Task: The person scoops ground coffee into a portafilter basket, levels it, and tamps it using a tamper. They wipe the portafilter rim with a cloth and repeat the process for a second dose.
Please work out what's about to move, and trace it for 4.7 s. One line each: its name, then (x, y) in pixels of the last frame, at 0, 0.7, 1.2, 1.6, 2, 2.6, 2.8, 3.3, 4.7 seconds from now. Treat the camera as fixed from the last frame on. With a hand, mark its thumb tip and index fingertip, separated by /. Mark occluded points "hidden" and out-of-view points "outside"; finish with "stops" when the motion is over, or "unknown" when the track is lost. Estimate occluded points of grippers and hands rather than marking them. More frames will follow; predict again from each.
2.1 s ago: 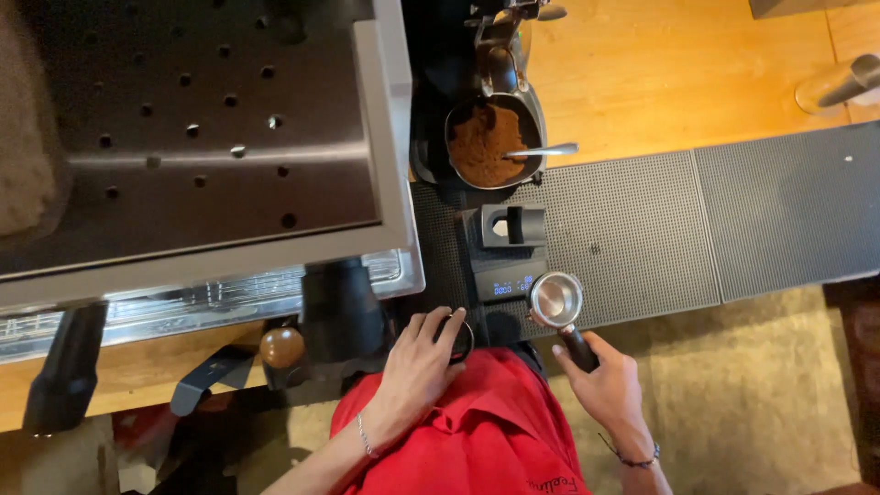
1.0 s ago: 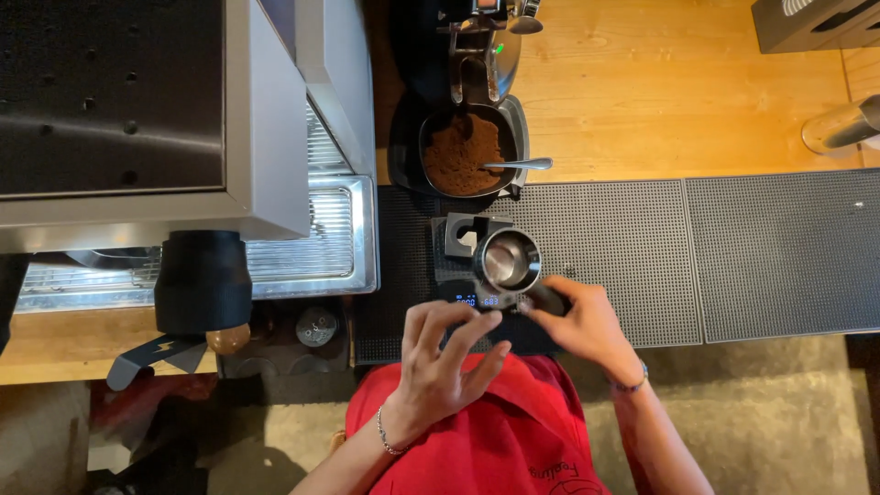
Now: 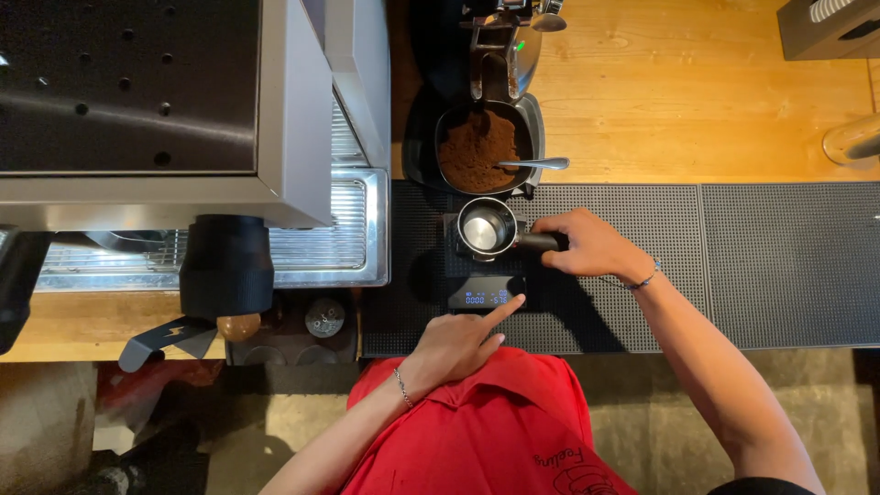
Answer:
black metal dosing ring: (487, 226) (485, 224) (480, 250) (483, 236) stops
metal spoon: (531, 164) (531, 164) (531, 164) (531, 164) (531, 164) (529, 153) (528, 150) (532, 131) (534, 200)
left hand: (497, 337)/(521, 296) (497, 337)/(520, 296) (498, 338)/(518, 297) (500, 339)/(521, 300) (499, 338)/(523, 300) (515, 334)/(531, 307) (484, 284)/(491, 256) (448, 140)/(429, 132) (422, 276)/(418, 239)
right hand: (545, 257)/(538, 251) (545, 249)/(536, 241) (551, 255)/(530, 239) (552, 253)/(529, 239) (534, 249)/(528, 234) (536, 153)/(533, 145) (532, 151)/(525, 144) (558, 125)/(547, 124) (565, 173)/(554, 177)

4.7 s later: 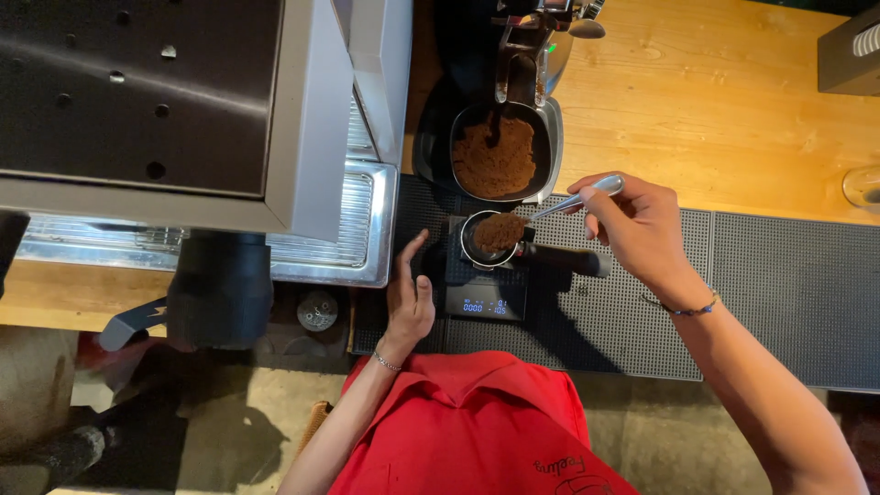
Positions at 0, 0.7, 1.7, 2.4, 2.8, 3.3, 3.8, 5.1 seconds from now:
metal spoon: (547, 212) (577, 176) (560, 153) (565, 178) (566, 163) (547, 215) (557, 211) (584, 202)
left hand: (423, 278)/(422, 237) (427, 278)/(426, 239) (436, 270)/(437, 240) (444, 269)/(443, 245) (435, 268)/(428, 236) stops
right hand: (585, 190)/(573, 192) (636, 171)/(624, 169) (600, 147)/(589, 143) (610, 163)/(600, 159) (611, 154)/(601, 149) (592, 209)/(581, 201) (603, 198)/(591, 194) (642, 179)/(627, 185)

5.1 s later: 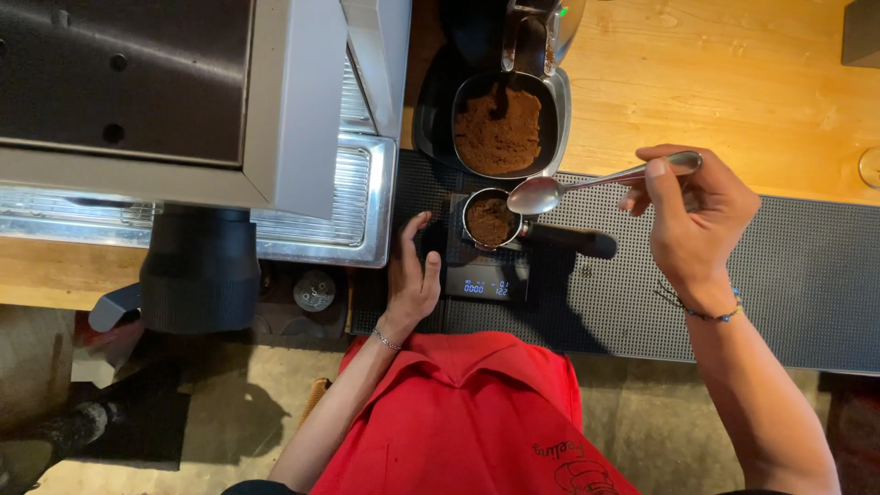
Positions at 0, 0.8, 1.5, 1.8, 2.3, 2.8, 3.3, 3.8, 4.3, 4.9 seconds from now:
steel portafilter with black handle: (524, 230) (524, 230) (524, 230) (524, 230) (516, 227) (530, 219) (537, 174) (545, 130) (535, 140) (520, 202)
black metal dosing ring: (491, 219) (491, 219) (491, 219) (491, 219) (492, 219) (508, 195) (500, 114) (488, 132) (489, 147) (501, 174)
metal spoon: (594, 180) (574, 182) (586, 121) (559, 143) (567, 152) stops
left hand: (433, 254)/(423, 216) (435, 251)/(425, 215) (435, 249)/(426, 215) (434, 247)/(427, 214) (436, 253)/(427, 217) (544, 220)/(492, 146) (540, 134)/(456, 49) (536, 157)/(423, 76) (534, 171)/(433, 90) (530, 199)/(480, 108)
right hand: (658, 156)/(641, 162) (628, 161)/(616, 156) (631, 125)/(624, 111) (583, 144)/(582, 136) (540, 251)/(554, 242) (548, 248)/(570, 248) (536, 209)/(557, 223) (559, 170)/(569, 185) (530, 180)/(536, 193) (537, 229)/(553, 230)

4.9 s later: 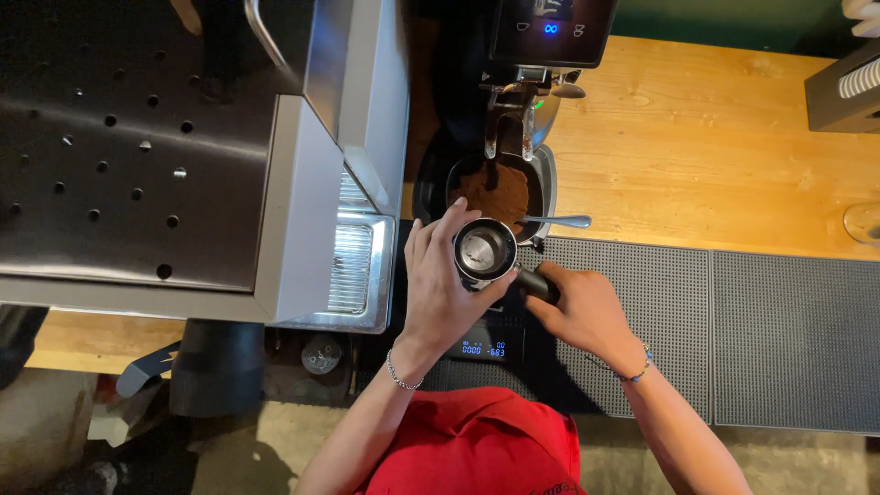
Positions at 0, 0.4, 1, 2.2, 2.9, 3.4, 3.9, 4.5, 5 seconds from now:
steel portafilter with black handle: (509, 269) (512, 295) (506, 289) (503, 280) (509, 279) (501, 286) (518, 292) stops
black metal dosing ring: (484, 250) (491, 284) (485, 282) (486, 268) (497, 253) (480, 276) (487, 279) stops
metal spoon: (553, 220) (553, 220) (553, 220) (553, 220) (553, 220) (553, 220) (553, 220) (537, 217) (544, 196)
left hand: (512, 272)/(461, 198) (444, 351)/(435, 306) (469, 383)/(480, 369) (446, 382)/(429, 348) (451, 368)/(434, 345) (448, 365)/(434, 345) (472, 381)/(476, 373) (451, 376)/(453, 366) (439, 376)/(435, 378)
right hand: (525, 295)/(541, 295) (530, 320)/(543, 315) (531, 312)/(540, 301) (521, 287)/(541, 313) (530, 282)/(539, 328) (524, 298)/(549, 309) (540, 274)/(547, 255) (541, 222)/(537, 213) (565, 208)/(559, 201)

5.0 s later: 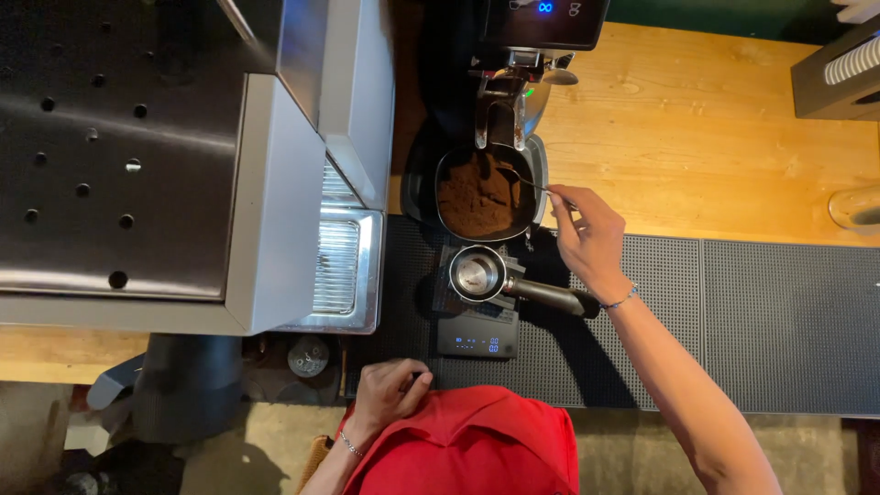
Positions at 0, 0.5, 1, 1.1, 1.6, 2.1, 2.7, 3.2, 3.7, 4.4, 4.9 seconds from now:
metal spoon: (533, 186) (534, 190) (544, 185) (550, 190) (542, 246) (525, 259) (556, 203) (559, 181) (558, 192) (553, 218) (528, 213)
left hand: (428, 373)/(424, 376) (427, 368)/(422, 374) (427, 367)/(426, 371) (427, 368)/(427, 371) (425, 369)/(425, 373) (425, 373)/(422, 376) (482, 383)/(504, 348) (466, 373)/(469, 348) (427, 364)/(427, 352) stops
right hand: (555, 198)/(548, 191) (551, 173)/(536, 189) (582, 165)/(568, 172) (588, 171)/(574, 177) (579, 224)/(564, 227) (550, 287)/(543, 283) (593, 192)/(581, 197) (586, 183)/(576, 182) (590, 185)/(578, 188) (601, 221)/(589, 218) (551, 239)/(593, 237)

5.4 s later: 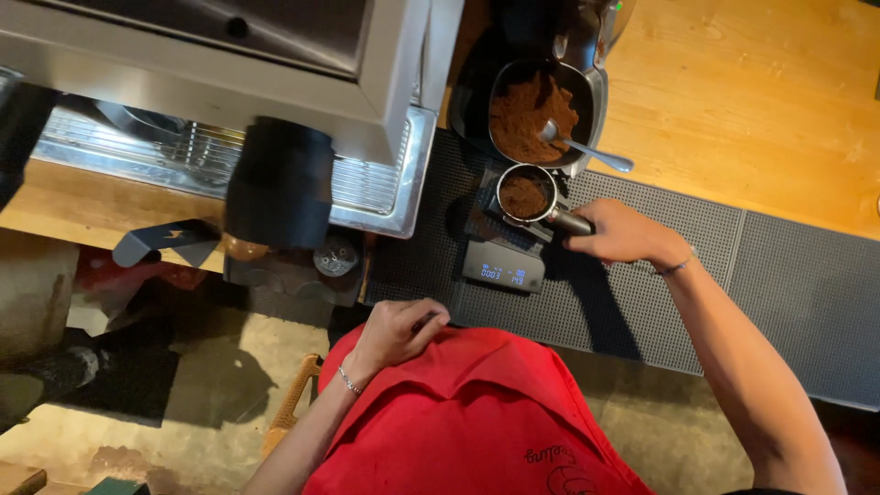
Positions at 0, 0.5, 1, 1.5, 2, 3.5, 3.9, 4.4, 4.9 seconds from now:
steel portafilter with black handle: (546, 208) (431, 282) (320, 321) (324, 320) (334, 326) (326, 326) stops
black metal dosing ring: (527, 193) (417, 258) (310, 303) (318, 300) (281, 310) (365, 278) stops
round black coffee distributor: (335, 256) (335, 256) (335, 256) (335, 256) (335, 256) (294, 310) (354, 300) (354, 300) (319, 257)
left hand: (446, 317)/(447, 313) (332, 330)/(335, 335) (245, 365)/(254, 362) (284, 393)/(313, 355) (339, 368)/(329, 380) (326, 370)/(321, 380) (329, 371)/(323, 382) (327, 369)/(321, 380) (321, 371)/(317, 380)
right hand: (565, 237)/(585, 243) (414, 312)/(429, 315) (307, 343)/(312, 358) (310, 335)/(310, 351) (278, 329)/(301, 283) (312, 329)/(269, 295) (285, 259)/(348, 301) (258, 270)/(314, 286) (300, 274)/(310, 235)

